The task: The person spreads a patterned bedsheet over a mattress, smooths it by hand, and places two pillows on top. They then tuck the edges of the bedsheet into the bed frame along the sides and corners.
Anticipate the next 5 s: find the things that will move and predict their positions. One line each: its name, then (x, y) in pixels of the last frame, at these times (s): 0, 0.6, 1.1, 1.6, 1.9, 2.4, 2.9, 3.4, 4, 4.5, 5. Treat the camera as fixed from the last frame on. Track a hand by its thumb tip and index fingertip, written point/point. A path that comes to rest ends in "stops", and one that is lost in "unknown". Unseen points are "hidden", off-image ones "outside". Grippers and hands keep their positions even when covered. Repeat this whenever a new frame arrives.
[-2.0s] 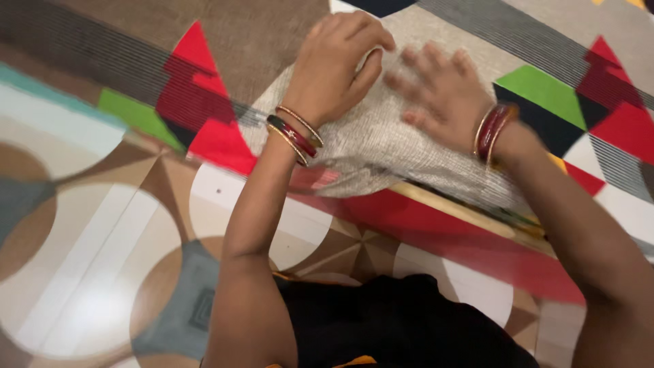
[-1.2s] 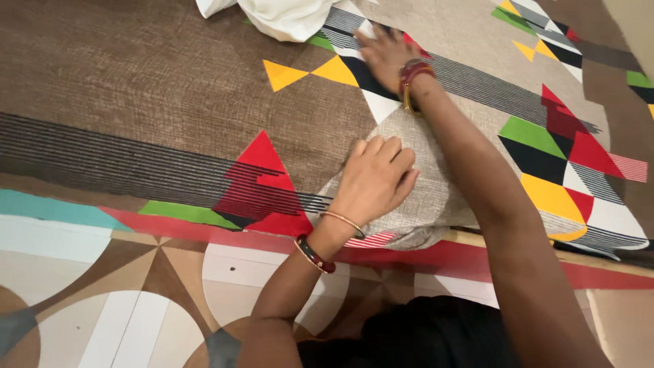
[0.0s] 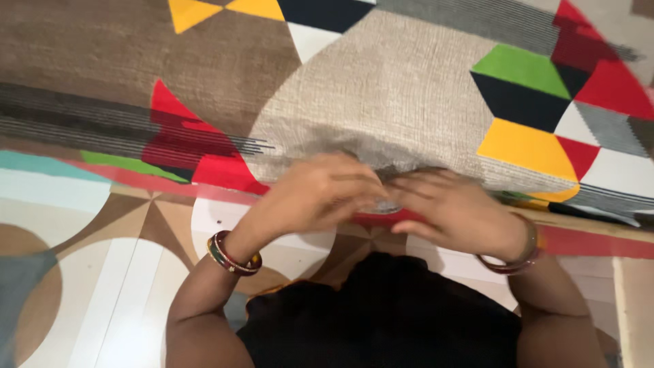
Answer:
geometric patterned bedsheet: (337, 97) (346, 116) (337, 113) (337, 106) (342, 99) (360, 92) (386, 82) (378, 86) (405, 89) (382, 100) (400, 87)
left hand: (369, 207)/(382, 186) (374, 215)/(362, 190) (310, 185)/(293, 192) (255, 152)/(239, 156) (193, 141)/(168, 142) (333, 167)/(295, 186) (336, 177)/(334, 148) (312, 148)/(312, 105) (504, 174)/(490, 125) (188, 48)/(145, 17) (215, 26)/outside
right hand: (394, 236)/(379, 188) (384, 257)/(370, 180) (346, 248)/(333, 180) (346, 237)/(337, 174) (400, 242)/(384, 197) (382, 230)/(364, 177) (467, 211)/(457, 151) (463, 135)/(492, 84) (325, 152)/(342, 102) (289, 193)/(293, 141) (348, 223)/(346, 155)

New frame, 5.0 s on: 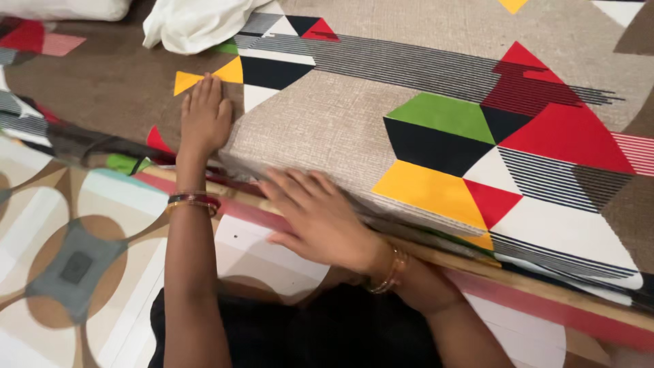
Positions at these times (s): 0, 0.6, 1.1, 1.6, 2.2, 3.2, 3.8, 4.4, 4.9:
geometric patterned bedsheet: (368, 118) (329, 105) (288, 102) (285, 89) (224, 86) (244, 110) (237, 106) (250, 107) (232, 116)
left hand: (226, 101)/(215, 77) (220, 117)/(209, 86) (228, 104)/(227, 97) (257, 123)/(253, 97) (236, 124)/(206, 81) (263, 168)/(251, 112) (261, 164)/(256, 127) (257, 180)/(277, 177) (229, 171)/(238, 174)
right hand: (271, 239)/(268, 184) (643, 102)/(649, 110) (336, 80)/(350, 42) (357, 20)/outside (243, 127)/(230, 85) (289, 174)/(292, 101) (295, 165)/(276, 145) (254, 215)/(269, 170) (243, 205)/(258, 169)

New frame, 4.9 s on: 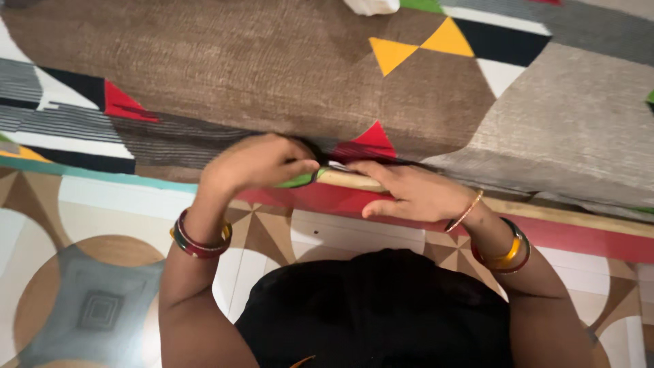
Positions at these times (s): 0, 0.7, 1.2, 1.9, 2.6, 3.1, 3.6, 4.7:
geometric patterned bedsheet: (327, 92) (329, 104) (385, 96) (434, 98) (418, 85) (342, 91) (287, 89) (189, 81)
left hand: (316, 168)/(310, 169) (303, 169)/(311, 156) (295, 150)/(285, 143) (421, 205)/(409, 164) (357, 110)/(344, 61) (272, 96)/(260, 54) (265, 109)/(253, 85) (273, 132)/(253, 103)
right hand: (363, 216)/(351, 165) (305, 210)/(316, 166) (347, 219)/(335, 155) (452, 229)/(442, 171) (501, 111)/(533, 61) (342, 125)/(349, 64) (333, 59)/(333, 16) (188, 36)/(167, 7)

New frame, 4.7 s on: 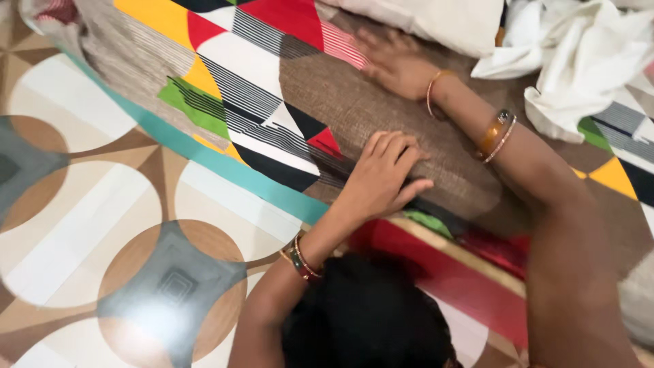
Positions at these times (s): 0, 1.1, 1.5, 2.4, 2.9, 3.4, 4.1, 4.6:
geometric patterned bedsheet: (358, 112) (340, 108) (326, 109) (292, 114) (299, 110) (336, 116) (368, 132) (381, 128)
left hand: (428, 187)/(423, 156) (319, 84)/(313, 73) (314, 93)/(310, 78) (286, 81)/(281, 75) (287, 99)/(286, 89) (317, 112)/(326, 99) (348, 132)/(355, 123) (356, 128)/(356, 118)
right hand: (365, 72)/(356, 43) (366, 153)/(346, 93) (365, 154)/(353, 96) (361, 126)/(367, 105) (365, 139)/(365, 119) (393, 139)/(394, 132) (411, 174)/(419, 147) (412, 164)/(416, 149)

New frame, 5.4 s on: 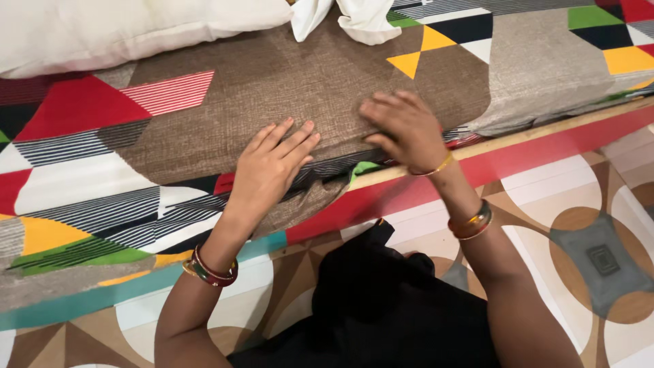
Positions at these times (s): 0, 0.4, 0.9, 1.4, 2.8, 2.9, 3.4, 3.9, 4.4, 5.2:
geometric patterned bedsheet: (286, 128) (281, 127) (248, 125) (216, 132) (153, 161) (151, 163) (117, 173) (90, 188) (78, 203) (87, 185)
left hand: (308, 157)/(315, 134) (303, 156)/(321, 131) (296, 161)/(303, 132) (278, 155)/(286, 132) (158, 177)/(155, 155) (154, 179)/(155, 158) (88, 199)/(65, 161) (71, 205)/(67, 184) outside outside
right hand: (370, 139)/(364, 113) (387, 124)/(379, 114) (313, 164)/(307, 119) (307, 145)/(296, 130) (199, 164)/(179, 149) (198, 167)/(181, 157) (114, 189)/(91, 158) (74, 200)/(66, 186) (29, 203)/(8, 190) (54, 198)/(49, 177)

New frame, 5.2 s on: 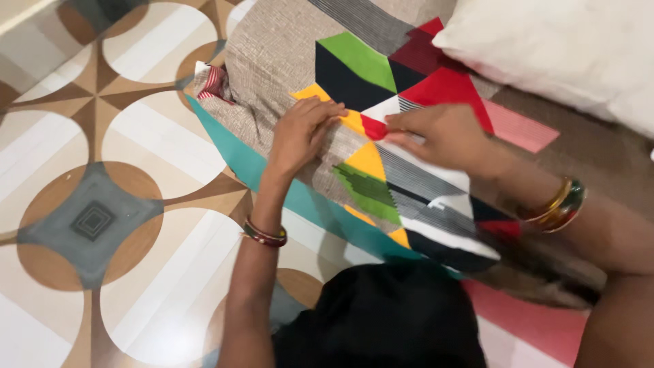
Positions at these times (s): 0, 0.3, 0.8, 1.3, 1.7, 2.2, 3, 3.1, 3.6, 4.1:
geometric patterned bedsheet: (419, 153) (439, 132) (436, 116) (418, 114) (406, 121) (383, 102) (341, 96) (347, 104) (356, 119) (404, 139)
left hand: (337, 120)/(340, 109) (337, 107)/(341, 110) (430, 69)/(413, 38) (320, 17)/outside (269, 22)/(259, 29) (254, 59)/(251, 44) (265, 138)/(259, 128) (279, 148)/(270, 142) (285, 153)/(278, 145) (274, 145)/(278, 146)
right hand: (390, 144)/(393, 126) (407, 111)/(407, 64) (426, 197)/(400, 139) (417, 191)/(393, 136) (401, 169)/(379, 114) (346, 46)/(361, 12) (279, 131)/(259, 106) (283, 150)/(273, 123) (292, 218)/(301, 178) (279, 189)/(298, 153)

